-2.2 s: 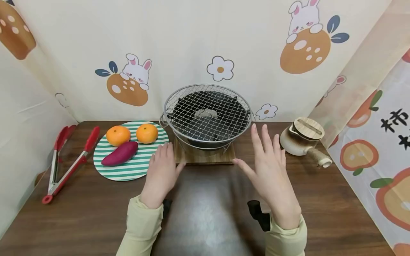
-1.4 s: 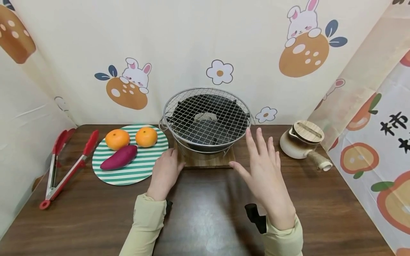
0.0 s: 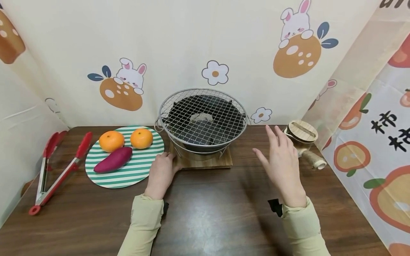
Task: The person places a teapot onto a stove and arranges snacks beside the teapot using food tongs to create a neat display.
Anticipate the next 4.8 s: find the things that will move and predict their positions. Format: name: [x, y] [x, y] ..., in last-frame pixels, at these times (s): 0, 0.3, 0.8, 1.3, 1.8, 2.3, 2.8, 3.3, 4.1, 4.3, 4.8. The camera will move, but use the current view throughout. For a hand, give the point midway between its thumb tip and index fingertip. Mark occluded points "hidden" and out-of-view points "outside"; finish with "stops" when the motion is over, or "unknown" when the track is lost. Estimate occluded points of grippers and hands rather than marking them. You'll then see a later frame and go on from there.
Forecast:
ceramic teapot with wooden lid: [300, 140] [300, 140] [300, 140] [300, 140] [300, 140] [295, 141] [295, 141] [294, 141] [288, 117] [284, 109] [267, 92]
right hand: [263, 138] [274, 141] [296, 145] [299, 145] [309, 148] [314, 156] [310, 160] [306, 155] [305, 134] [303, 126] [289, 107]

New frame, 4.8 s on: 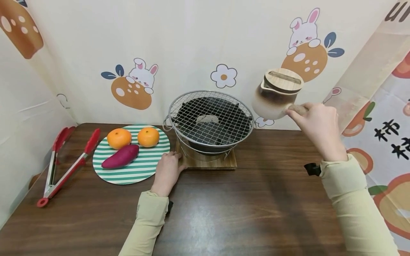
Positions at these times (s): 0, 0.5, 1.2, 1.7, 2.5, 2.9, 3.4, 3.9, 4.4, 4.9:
ceramic teapot with wooden lid: [277, 95] [260, 88] [236, 86] [229, 88] stops
right hand: [295, 111] [279, 103] [255, 93] [248, 94] [249, 95] [250, 92] [272, 91] [271, 119] [255, 139] [244, 152]

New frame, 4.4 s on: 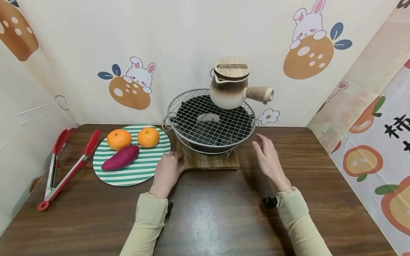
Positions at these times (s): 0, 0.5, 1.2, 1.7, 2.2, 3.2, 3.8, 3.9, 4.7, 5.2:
left hand: [185, 163] [185, 163] [185, 163] [183, 162] [159, 161] [74, 164] [61, 173] [61, 173] [61, 172] [54, 167]
right hand: [257, 138] [247, 152] [235, 157] [232, 159] stops

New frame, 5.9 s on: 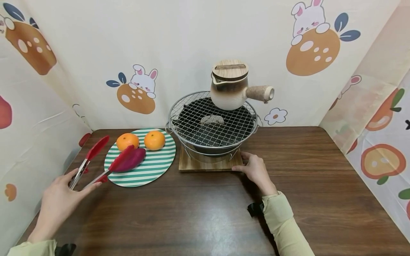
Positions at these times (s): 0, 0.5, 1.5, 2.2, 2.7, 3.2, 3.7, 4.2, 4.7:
red-tipped metal tongs: [94, 171] [103, 175] [110, 178] [112, 178] [111, 168] [114, 153] [122, 137] [133, 125] [145, 116]
purple sweet potato: [131, 161] [131, 161] [131, 161] [130, 159] [130, 148] [133, 132] [142, 115] [155, 102] [167, 95]
left hand: [86, 179] [94, 183] [100, 188] [103, 187] [102, 177] [104, 160] [113, 142] [125, 126] [138, 119]

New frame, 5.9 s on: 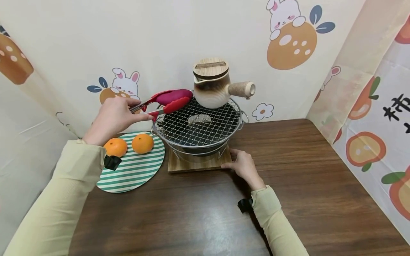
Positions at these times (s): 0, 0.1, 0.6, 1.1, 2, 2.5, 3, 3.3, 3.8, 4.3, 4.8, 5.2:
red-tipped metal tongs: [150, 109] [150, 109] [150, 109] [148, 108] [119, 108] [108, 117] [104, 129] [108, 135] [112, 142] [116, 148] [117, 152] [120, 155]
left hand: [145, 110] [146, 109] [146, 109] [144, 108] [114, 109] [101, 120] [99, 132] [101, 138] [104, 147] [108, 152] [110, 156] [113, 158]

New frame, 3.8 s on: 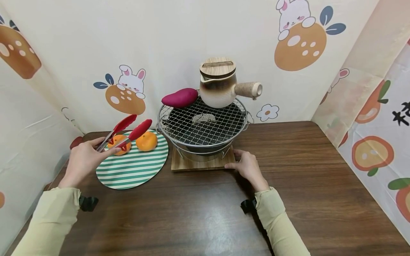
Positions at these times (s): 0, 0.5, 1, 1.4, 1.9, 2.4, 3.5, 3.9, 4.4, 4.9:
red-tipped metal tongs: [117, 139] [120, 146] [122, 149] [124, 152] [127, 155] [128, 154] [129, 156] [129, 155] [122, 147] [114, 136]
orange mandarin: [147, 142] [147, 142] [147, 142] [147, 142] [147, 142] [148, 142] [149, 143] [149, 141] [143, 131] [134, 115]
left hand: [109, 143] [113, 149] [114, 153] [118, 155] [122, 158] [124, 162] [126, 160] [125, 160] [118, 150] [110, 138]

